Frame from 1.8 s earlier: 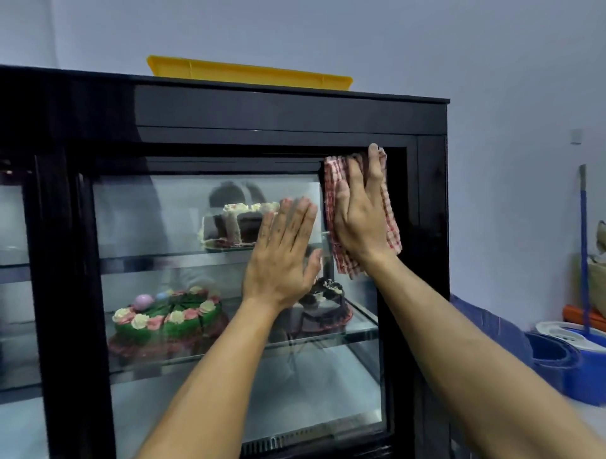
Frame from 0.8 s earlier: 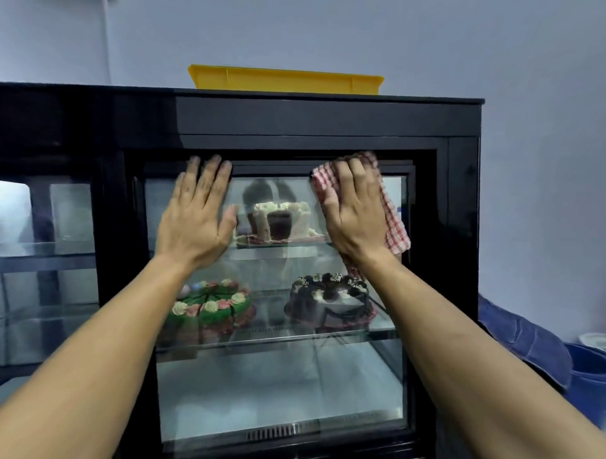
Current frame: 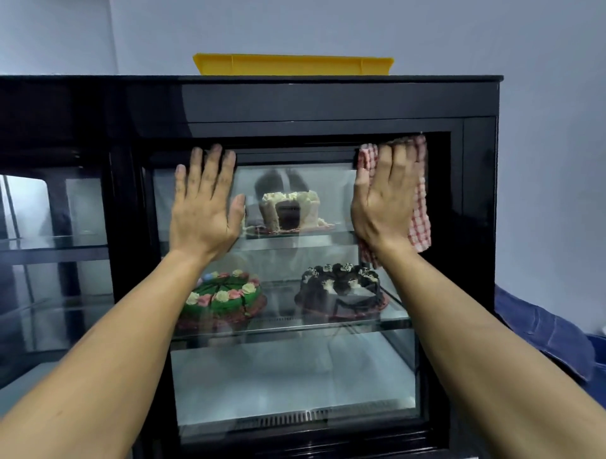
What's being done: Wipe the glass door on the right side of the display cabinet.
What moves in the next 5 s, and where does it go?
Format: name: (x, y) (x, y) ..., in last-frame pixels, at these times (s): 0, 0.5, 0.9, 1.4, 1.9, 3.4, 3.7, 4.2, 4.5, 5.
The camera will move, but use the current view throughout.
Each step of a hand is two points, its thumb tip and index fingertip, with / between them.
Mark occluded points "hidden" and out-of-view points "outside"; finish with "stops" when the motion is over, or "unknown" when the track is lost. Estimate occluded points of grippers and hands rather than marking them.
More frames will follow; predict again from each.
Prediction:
red and white checkered cloth: (394, 199) (395, 198) (323, 200) (283, 203) (208, 286) (400, 213) (351, 142) (379, 134) (335, 136) (478, 149)
left hand: (236, 194)/(223, 152) (236, 196)/(222, 152) (227, 196)/(220, 154) (205, 192)/(194, 149) (129, 205)/(118, 162) (124, 213)/(117, 171) (125, 215)/(116, 171) (132, 216)/(111, 171) (189, 128)/(167, 73) (217, 125)/(200, 77)
right hand: (367, 168)/(391, 146) (373, 173)/(391, 148) (297, 185)/(303, 152) (247, 185)/(271, 147) (167, 287)/(169, 249) (397, 183)/(423, 161) (342, 101)/(372, 71) (346, 106)/(361, 70) (301, 109)/(310, 67) (466, 119)/(491, 93)

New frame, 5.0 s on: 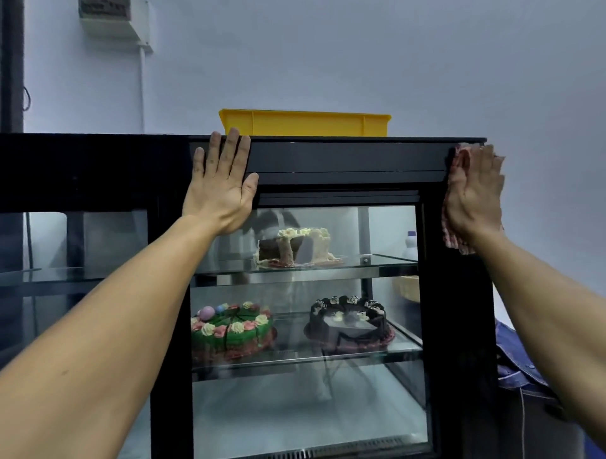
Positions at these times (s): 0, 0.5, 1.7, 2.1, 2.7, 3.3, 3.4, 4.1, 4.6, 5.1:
red and white checkered cloth: (472, 197) (371, 216) (169, 286) (155, 386) (126, 386) (101, 445) (83, 396) outside (162, 277) (221, 69)
left hand: (251, 175)/(239, 136) (188, 227)/(171, 188) (77, 393)/(59, 358) (53, 425)/(37, 389) (38, 439)/(13, 404) (1, 458)/outside outside outside (65, 375)/(52, 335) (162, 45)/(165, 36)
right hand: (460, 172)/(478, 152) (357, 191)/(362, 164) (119, 276)/(116, 242) (106, 428)/(64, 404) (62, 421)/(54, 395) outside/(15, 439) (31, 412)/(6, 373) outside (147, 264)/(128, 237) (228, 29)/(230, 15)

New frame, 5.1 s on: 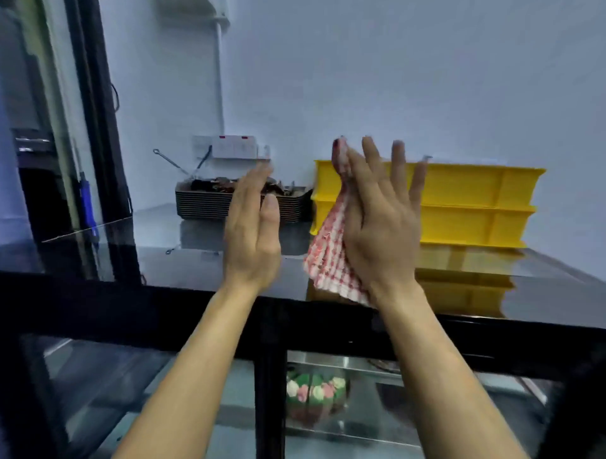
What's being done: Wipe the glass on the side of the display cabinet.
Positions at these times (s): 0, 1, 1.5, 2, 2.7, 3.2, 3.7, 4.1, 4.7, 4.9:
red and white checkered cloth: (343, 241) (381, 293) (381, 291) (387, 262) (382, 274) (377, 260) (500, 280) (594, 298) (579, 278) (553, 265)
left hand: (269, 197)/(270, 166) (349, 237)/(337, 238) (365, 249)/(354, 246) (375, 263)/(364, 262) (368, 268)/(368, 267) (356, 248)/(362, 256) (402, 260)/(400, 263) (522, 269)/(479, 266) (528, 277)/(481, 264) (535, 275)/(487, 262)
right hand: (357, 183)/(360, 148) (391, 252)/(390, 250) (397, 254)/(400, 259) (422, 275)/(416, 277) (406, 279)/(397, 277) (392, 240)/(380, 240) (497, 260)/(481, 264) (593, 290)/(564, 271) (580, 275)/(538, 258) (555, 260)/(518, 249)

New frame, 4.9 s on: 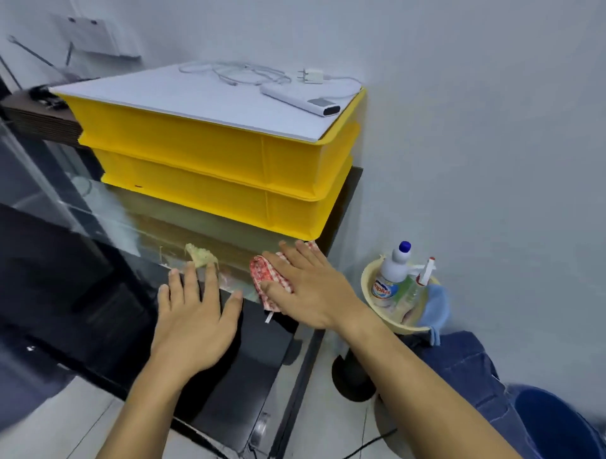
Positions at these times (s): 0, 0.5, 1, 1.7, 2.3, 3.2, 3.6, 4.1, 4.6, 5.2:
red and white checkered cloth: (282, 277) (294, 276) (292, 275) (311, 314) (301, 323) (294, 387) (287, 373) (282, 392) (269, 418) (285, 366)
left hand: (232, 289)/(206, 258) (251, 320)/(212, 296) (232, 331)/(187, 324) (283, 389)/(267, 391) (277, 406)/(267, 411) (272, 417)/(261, 429) (272, 418)/(260, 428) (270, 417)/(259, 428) (280, 422)/(259, 428) (271, 417)/(261, 425)
right hand: (265, 277)/(265, 247) (285, 284)/(264, 257) (276, 320)/(248, 273) (293, 343)/(298, 305) (296, 345)/(299, 307) (288, 410)/(280, 409) (279, 401)/(279, 388) (276, 425)/(277, 396) outside/(257, 454) (278, 398)/(281, 377)

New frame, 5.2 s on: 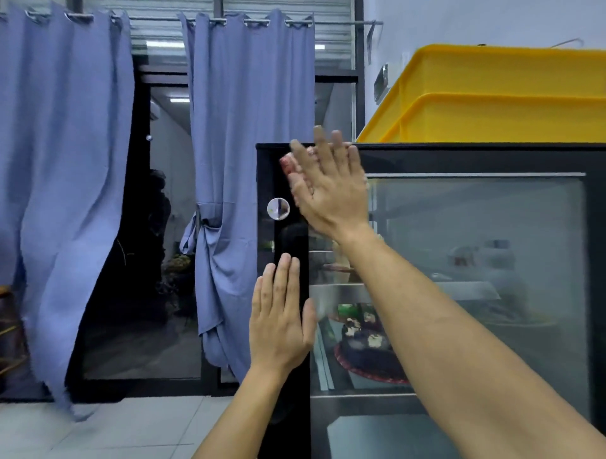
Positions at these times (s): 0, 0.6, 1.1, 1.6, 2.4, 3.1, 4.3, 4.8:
red and white checkered cloth: (322, 180) (413, 184) (443, 179) (425, 188) (473, 188) (423, 227) (567, 180) (547, 177)
left hand: (306, 299)/(289, 261) (301, 187)/(286, 150) (301, 189)/(295, 152) (302, 191)/(294, 153) stops
right hand: (296, 174)/(301, 139) (389, 175)/(418, 145) (419, 170)/(452, 139) (401, 190)/(409, 154) (444, 185)/(464, 160) (395, 234)/(405, 199) (545, 169)/(572, 148) (530, 170)/(555, 146)

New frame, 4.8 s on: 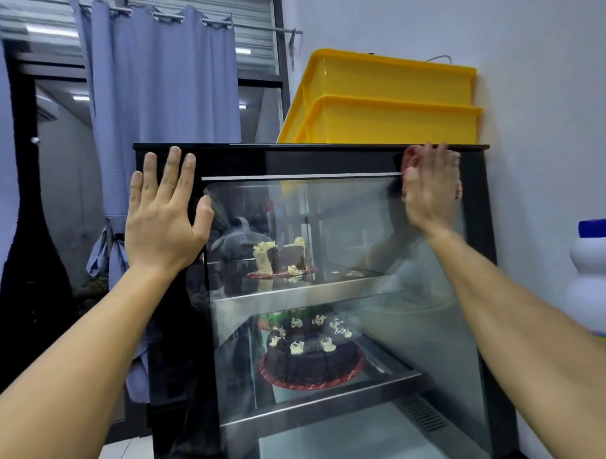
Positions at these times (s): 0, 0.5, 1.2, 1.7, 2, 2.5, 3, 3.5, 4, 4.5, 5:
red and white checkered cloth: (431, 175) (466, 193) (447, 194) (468, 189) (384, 172) (473, 204) (440, 208) (296, 214) (257, 214) (243, 209) (185, 235)
left hand: (199, 197)/(180, 155) (199, 197)/(180, 155) (199, 197)/(180, 155) (200, 196)/(179, 155) (200, 197)/(179, 155) (198, 197)/(179, 156) (199, 197)/(181, 156) (184, 202)/(192, 162) (173, 194)/(190, 157) (169, 195)/(192, 161) (161, 187)/(191, 160)
right hand: (417, 169)/(435, 147) (464, 179)/(485, 173) (435, 183)/(453, 166) (463, 178)/(483, 172) (368, 159)/(394, 141) (470, 192)/(492, 189) (435, 197)/(460, 186) (277, 224)/(280, 186) (230, 218)/(248, 181) (216, 219)/(225, 181) (158, 256)/(146, 218)

